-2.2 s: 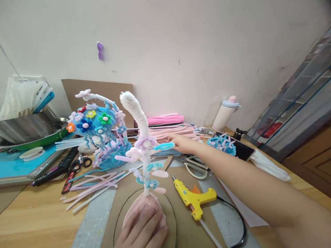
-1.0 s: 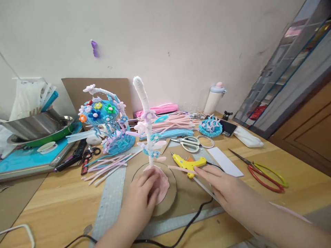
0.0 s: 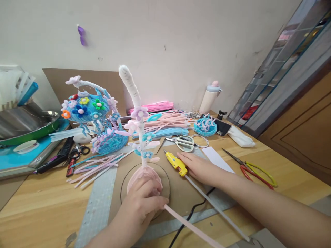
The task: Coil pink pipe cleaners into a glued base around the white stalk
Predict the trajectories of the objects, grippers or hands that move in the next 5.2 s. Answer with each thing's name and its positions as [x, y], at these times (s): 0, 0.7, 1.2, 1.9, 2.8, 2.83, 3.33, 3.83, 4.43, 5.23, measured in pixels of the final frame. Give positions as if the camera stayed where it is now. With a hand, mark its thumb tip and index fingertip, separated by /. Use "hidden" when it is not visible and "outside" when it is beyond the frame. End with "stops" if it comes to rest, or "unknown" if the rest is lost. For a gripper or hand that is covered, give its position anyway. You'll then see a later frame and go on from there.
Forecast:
yellow hot glue gun: [177, 163] [180, 164] [175, 169] [176, 170] [183, 176] [184, 176] [182, 176] [185, 180] [188, 184] [188, 185]
pink pipe cleaner: [192, 227] [180, 221] [176, 216] [176, 216] [177, 217] [177, 218] [177, 221] [177, 223] [178, 224] [178, 225]
left hand: [161, 200]/[171, 203] [161, 205]/[171, 207] [160, 204]/[170, 206] [162, 203]/[170, 205] [160, 204]/[170, 206] [160, 204]/[170, 206] [161, 210]/[165, 216] [160, 209]/[164, 216] [161, 210]/[164, 220] [159, 212]/[165, 219]
right hand: [190, 167]/[176, 155] [178, 171]/[176, 171] [173, 171]/[177, 183] [173, 172]/[173, 179] [180, 178]/[180, 185] [181, 179]/[180, 185] [180, 178]/[181, 186] [182, 183]/[178, 185] [186, 187]/[185, 191] [185, 188]/[182, 188]

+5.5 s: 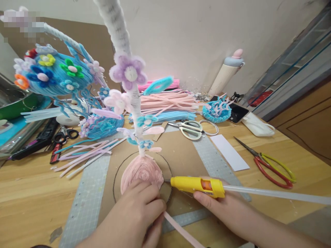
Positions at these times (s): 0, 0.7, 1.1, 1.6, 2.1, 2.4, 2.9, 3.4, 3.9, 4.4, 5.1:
yellow hot glue gun: [197, 185] [202, 154] [183, 145] [190, 152] [187, 146] [200, 150] [228, 219] [227, 217] [216, 203] [230, 152] [198, 155]
pink pipe cleaner: [182, 231] [192, 238] [174, 243] [221, 243] [212, 247] outside outside outside outside outside outside
left hand: [159, 213]/[165, 220] [157, 215]/[165, 223] [142, 200]/[156, 196] [153, 202]/[172, 197] [160, 208]/[174, 210] [164, 217]/[167, 238] [243, 245]/[226, 210] outside/[241, 242] [227, 233]/[216, 237] [189, 195]/[193, 195] [181, 233]/[184, 244]
right hand: [193, 190]/[188, 189] [204, 166]/[199, 156] [197, 146]/[183, 140] [191, 197]/[187, 207] [196, 164]/[200, 172] [225, 180]/[232, 197] outside outside outside [240, 178]/[247, 188] [214, 200]/[208, 196]

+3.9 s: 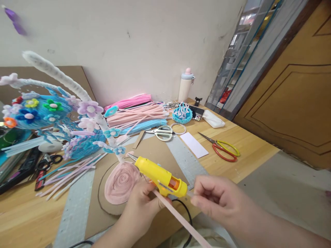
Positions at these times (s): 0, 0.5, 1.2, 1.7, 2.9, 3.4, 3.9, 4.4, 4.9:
yellow hot glue gun: [160, 177] [174, 144] [159, 152] stops
pink pipe cleaner: [182, 220] [233, 183] [167, 219] [151, 193] [138, 162] [174, 183] [169, 188] [166, 188] [166, 187]
left hand: [174, 197]/[170, 203] [152, 181]/[157, 181] [145, 205]/[149, 214] [143, 197]/[152, 201] [124, 177]/[132, 177] [128, 179]/[134, 173] stops
right hand: [187, 198]/[203, 207] [183, 160]/[190, 166] [173, 181]/[171, 180] [148, 196]/[153, 197] [141, 166]/[146, 166] [142, 165]/[138, 168] [141, 166]/[135, 170] [139, 166]/[133, 168] [139, 167]/[132, 169]

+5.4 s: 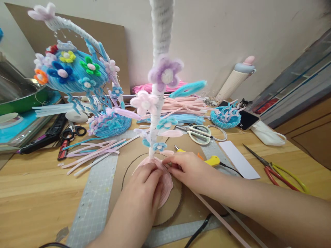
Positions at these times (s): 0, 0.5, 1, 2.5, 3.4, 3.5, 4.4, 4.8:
pink pipe cleaner: [211, 209] [204, 207] [209, 212] [217, 229] [216, 233] [216, 233] [202, 233] [202, 232]
left hand: [161, 179]/[169, 174] [160, 181]/[167, 173] [156, 173]/[163, 164] [158, 170]/[163, 167] stops
right hand: [172, 169]/[159, 169] [173, 163]/[158, 165] [173, 164]/[159, 165] [183, 187]/[174, 187] [178, 192]/[173, 191] [179, 193]/[173, 191] [178, 181]/[168, 173] [179, 182]/[167, 174]

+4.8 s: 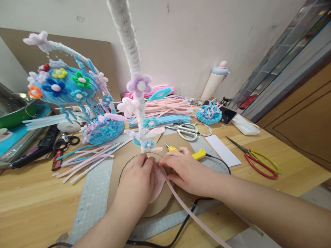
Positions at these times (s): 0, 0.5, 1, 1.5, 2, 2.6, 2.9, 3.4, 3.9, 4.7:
pink pipe cleaner: [191, 214] [191, 215] [191, 215] [192, 216] [191, 216] [190, 216] [189, 215] [190, 216] [190, 217] [197, 237]
right hand: [170, 175]/[159, 169] [169, 174]/[159, 169] [169, 175]/[159, 169] [169, 175]/[160, 169] [169, 175]/[160, 169] [169, 175]/[159, 169] [169, 175]/[160, 171] [171, 176]/[162, 173] [170, 176]/[163, 175] [169, 180]/[161, 176]

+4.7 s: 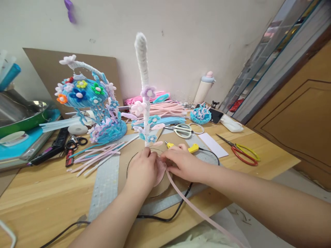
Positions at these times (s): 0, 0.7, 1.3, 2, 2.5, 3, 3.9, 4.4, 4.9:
pink pipe cleaner: [193, 207] [194, 213] [188, 204] stops
left hand: [158, 159]/[157, 161] [150, 158]/[151, 151] [146, 158]/[155, 155] [152, 159]/[155, 157] [151, 158]/[155, 157] [151, 159]/[155, 157] [149, 159]/[158, 155] [153, 159]/[159, 159] [150, 159]/[157, 156]

